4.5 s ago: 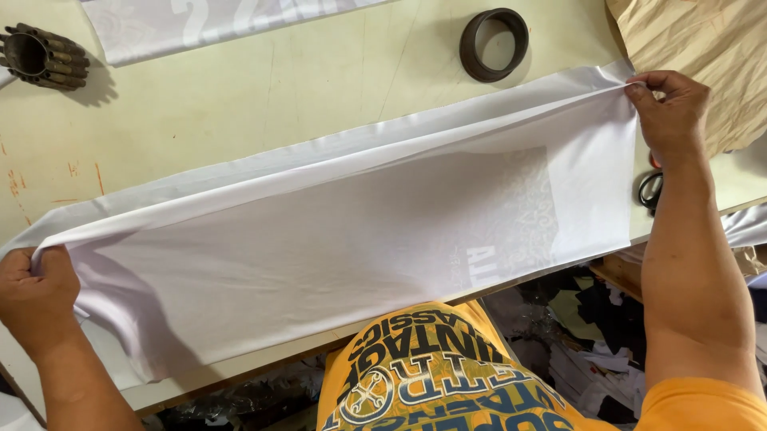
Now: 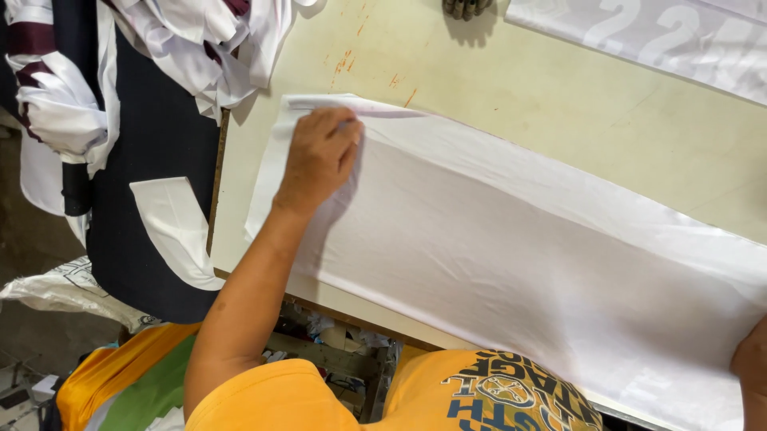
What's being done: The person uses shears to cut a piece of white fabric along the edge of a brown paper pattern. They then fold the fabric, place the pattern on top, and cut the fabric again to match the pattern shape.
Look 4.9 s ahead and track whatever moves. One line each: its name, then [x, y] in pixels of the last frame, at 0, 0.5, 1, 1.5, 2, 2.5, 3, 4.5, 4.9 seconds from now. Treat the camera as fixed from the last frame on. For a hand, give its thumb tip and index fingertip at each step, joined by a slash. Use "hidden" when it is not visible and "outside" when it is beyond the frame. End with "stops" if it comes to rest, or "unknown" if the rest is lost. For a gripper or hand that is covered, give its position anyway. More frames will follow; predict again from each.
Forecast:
brown paper pattern: hidden hidden outside outside outside outside outside [633, 320] [604, 325]
left hand: [353, 134]/[357, 134] [348, 137]/[341, 103] [377, 172]/[364, 124] [481, 274]/[470, 233] [747, 357]/[750, 317] outside outside [486, 301]/[483, 297] [461, 322]/[452, 317]

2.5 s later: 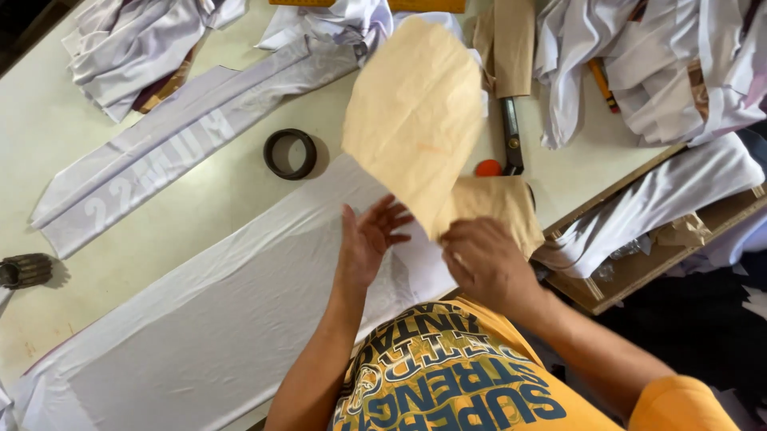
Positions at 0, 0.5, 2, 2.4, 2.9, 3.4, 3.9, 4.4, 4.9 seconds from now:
brown paper pattern: [431, 150] [433, 209] [275, 301] [280, 315] [278, 318] [288, 311] [278, 324] [285, 318] [284, 317]
left hand: [338, 210]/[393, 196] [346, 190]/[356, 190] [196, 384]/[200, 382] [210, 409]/[213, 408] [206, 416]/[210, 418] [209, 418]/[213, 418] [207, 419]/[211, 417] [218, 420]/[220, 421] [216, 419]/[218, 420]
right hand: [443, 259]/[443, 258] [452, 306]/[455, 303] [390, 264]/[393, 264] [394, 277]/[403, 264] [382, 273]/[389, 254] [400, 271]/[403, 254] [387, 324]/[405, 292] [392, 311]/[407, 283] [396, 310]/[390, 287]

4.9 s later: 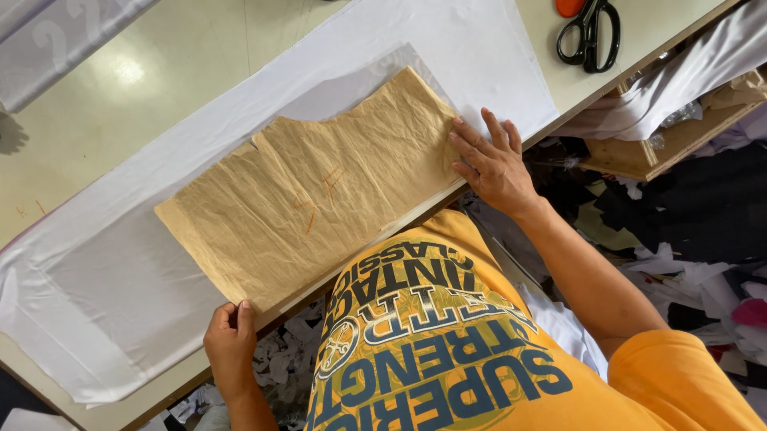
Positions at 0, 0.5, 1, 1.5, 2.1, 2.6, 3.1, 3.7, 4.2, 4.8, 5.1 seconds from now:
dark metal ring weight: outside outside outside outside hidden hidden hidden hidden hidden outside [290, 69]
left hand: [244, 304]/[244, 308] [249, 305]/[242, 308] [298, 247]/[268, 222] [274, 232]/[243, 210] [446, 157]/[445, 112] [448, 159]/[445, 115] [442, 161]/[445, 117] [288, 238]/[261, 207] [254, 257]/[224, 229] [248, 259]/[213, 236] [251, 257]/[218, 231]
right hand: [455, 164]/[452, 133] [455, 165]/[450, 134] [450, 167]/[448, 134] [448, 169]/[449, 136] [467, 157]/[471, 120] [496, 148]/[503, 110] [441, 163]/[444, 126] [443, 165]/[446, 128] [444, 160]/[448, 129] outside [321, 89]/[317, 93]

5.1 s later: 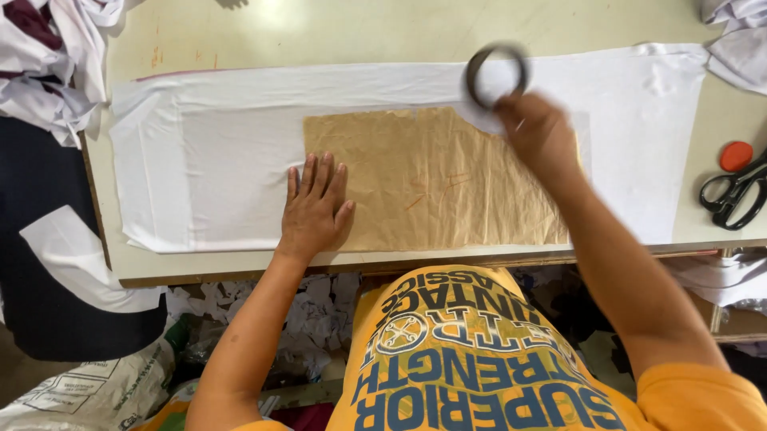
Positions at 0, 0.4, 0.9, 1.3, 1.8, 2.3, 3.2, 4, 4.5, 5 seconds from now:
dark metal ring weight: [496, 78] [405, 191] stops
black tailor's shears: [749, 177] [749, 177] [749, 177] outside outside [589, 338] [591, 299] [557, 282] [558, 262] [571, 255]
left hand: [352, 203]/[343, 166] [354, 202]/[344, 165] [357, 202]/[348, 161] [560, 221]/[569, 214] [577, 228]/[578, 221] [569, 215]/[581, 195] [571, 213]/[583, 193] [570, 213]/[580, 194] [565, 207]/[580, 193] [567, 206]/[584, 189]
right hand: [512, 107]/[500, 108] [413, 219]/[413, 205] [582, 224]/[576, 220] [729, 193]/outside [759, 257]/outside [564, 379]/[558, 356] [564, 338]/[559, 322] [515, 309]/[526, 301] [510, 272]/[509, 286] [528, 283]/[530, 276]

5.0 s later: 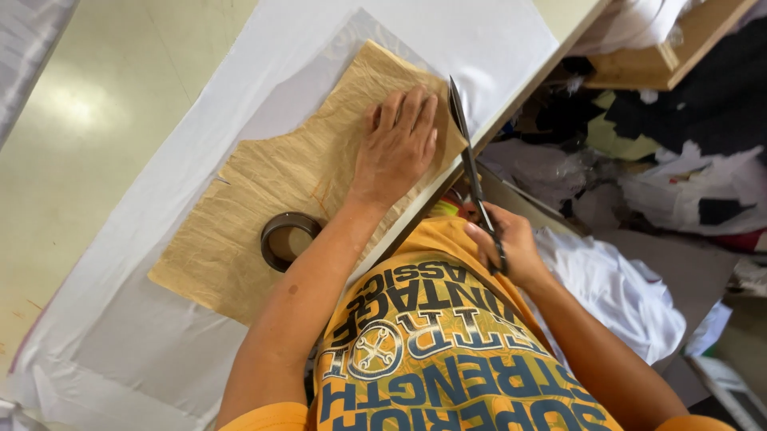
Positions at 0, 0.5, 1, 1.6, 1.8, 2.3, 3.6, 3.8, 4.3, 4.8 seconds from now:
black tailor's shears: [473, 180] [513, 129] [513, 117] [491, 103] [478, 97] [473, 92] outside outside [409, 8] [396, 36]
left hand: [435, 129]/[433, 98] [434, 128]/[430, 94] [433, 127]/[425, 85] [431, 126]/[423, 85] [430, 126]/[423, 86] [408, 101]/[404, 73] [402, 101]/[386, 76] [399, 105]/[384, 74] [399, 105]/[386, 75] [360, 141]/[350, 112]
right hand: [466, 225]/[466, 209] [536, 175]/[528, 159] [539, 160]/[536, 150] [513, 149]/[509, 134] [500, 144]/[496, 125] [496, 136]/[494, 126] outside outside [464, 1]/outside [442, 40]/[444, 22]

